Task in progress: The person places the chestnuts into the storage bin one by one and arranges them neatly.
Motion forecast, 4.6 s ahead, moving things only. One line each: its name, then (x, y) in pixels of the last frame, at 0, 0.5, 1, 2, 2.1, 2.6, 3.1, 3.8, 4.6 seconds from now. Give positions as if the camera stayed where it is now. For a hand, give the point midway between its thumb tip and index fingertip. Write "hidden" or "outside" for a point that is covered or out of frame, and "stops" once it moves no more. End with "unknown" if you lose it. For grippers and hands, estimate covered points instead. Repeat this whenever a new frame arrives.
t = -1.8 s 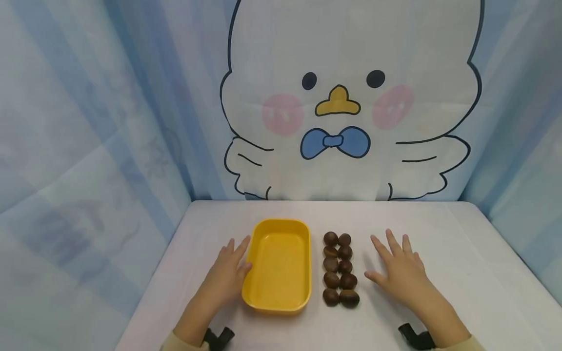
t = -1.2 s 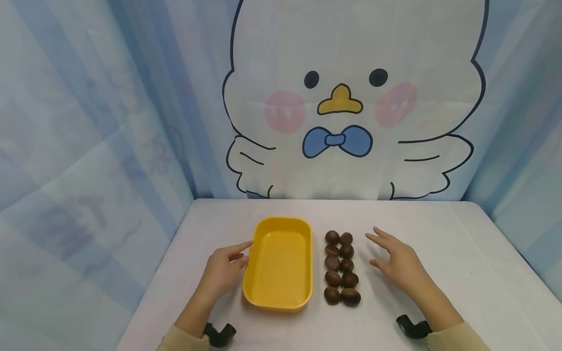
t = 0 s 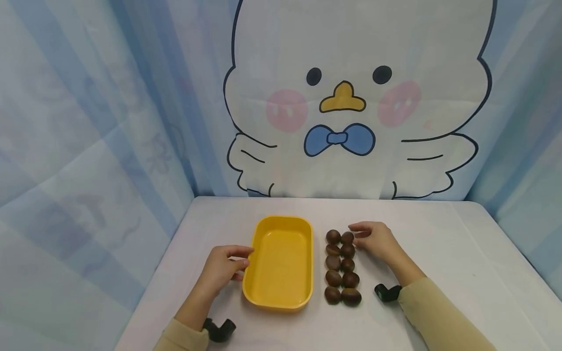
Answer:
small brown chestnut: (347, 238) (347, 237) (347, 237) (344, 229) (341, 228) (328, 225) (310, 223) (289, 220) (272, 223)
right hand: (352, 234) (348, 235) (347, 234) (346, 226) (344, 225) (329, 220) (313, 219) (292, 217) (275, 220)

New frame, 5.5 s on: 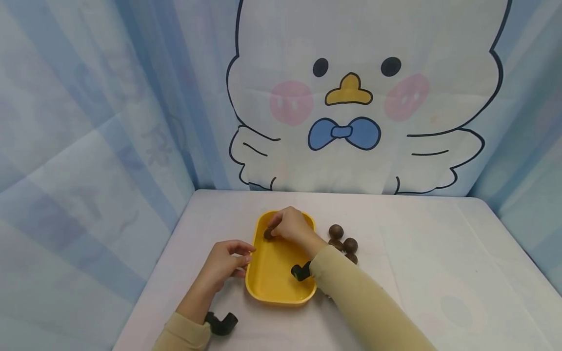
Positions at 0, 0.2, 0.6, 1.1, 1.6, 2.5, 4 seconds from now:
right hand: (271, 229) (273, 229) (274, 226) (276, 217) (292, 207) (331, 208) (334, 229)

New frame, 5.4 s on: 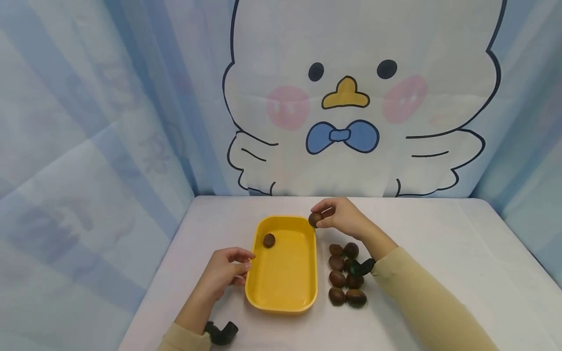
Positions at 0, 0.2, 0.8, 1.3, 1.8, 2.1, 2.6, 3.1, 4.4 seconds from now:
round brown chestnut: (314, 219) (308, 220) (286, 222) (272, 228) (268, 240) (268, 244) (266, 250) stops
right hand: (315, 218) (309, 217) (287, 220) (273, 227) (269, 238) (270, 244) (267, 248) (269, 245) (304, 225)

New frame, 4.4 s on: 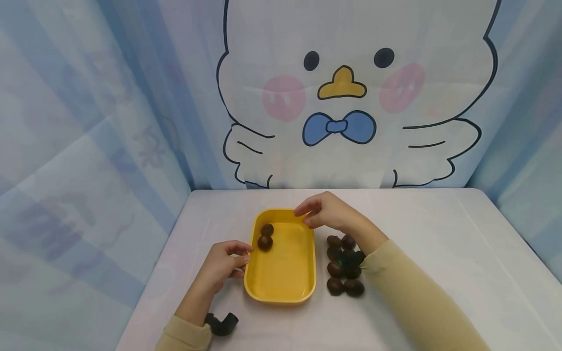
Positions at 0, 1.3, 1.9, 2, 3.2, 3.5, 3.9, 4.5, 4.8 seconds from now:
dark brown chestnut: (348, 242) (348, 242) (348, 240) (348, 240) (329, 232) (318, 231) (301, 231) (276, 232) (268, 233)
right hand: (302, 218) (343, 234) (347, 240) (348, 241) (327, 230) (317, 230) (301, 231) (277, 231) (270, 234)

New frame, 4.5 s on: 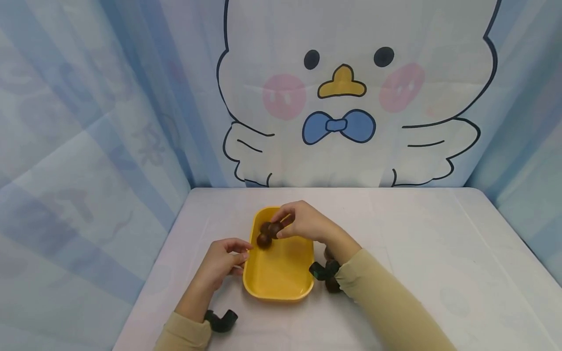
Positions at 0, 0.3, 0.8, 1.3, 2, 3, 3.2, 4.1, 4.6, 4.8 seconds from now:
dark brown chestnut: (275, 230) (267, 231) (264, 243) (261, 251) stops
right hand: (276, 229) (269, 232) (264, 243) (260, 251) (264, 248) (286, 227) (293, 223) (331, 226) (334, 234) (332, 237)

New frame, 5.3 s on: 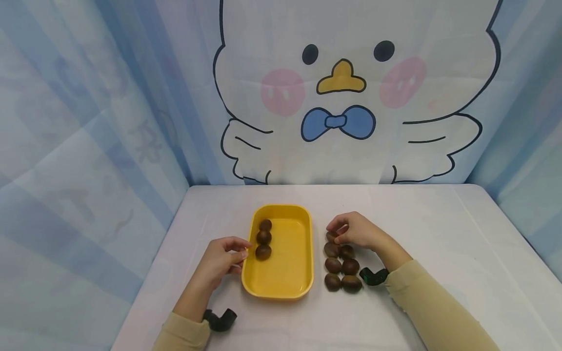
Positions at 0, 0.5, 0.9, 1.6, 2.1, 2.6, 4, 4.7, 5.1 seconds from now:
flat brown chestnut: (332, 235) (330, 230) (314, 228) (289, 229) (266, 239) (261, 255) (259, 264) stops
right hand: (332, 235) (329, 230) (314, 228) (290, 229) (271, 239) (263, 254) (262, 263) (271, 248) (284, 241)

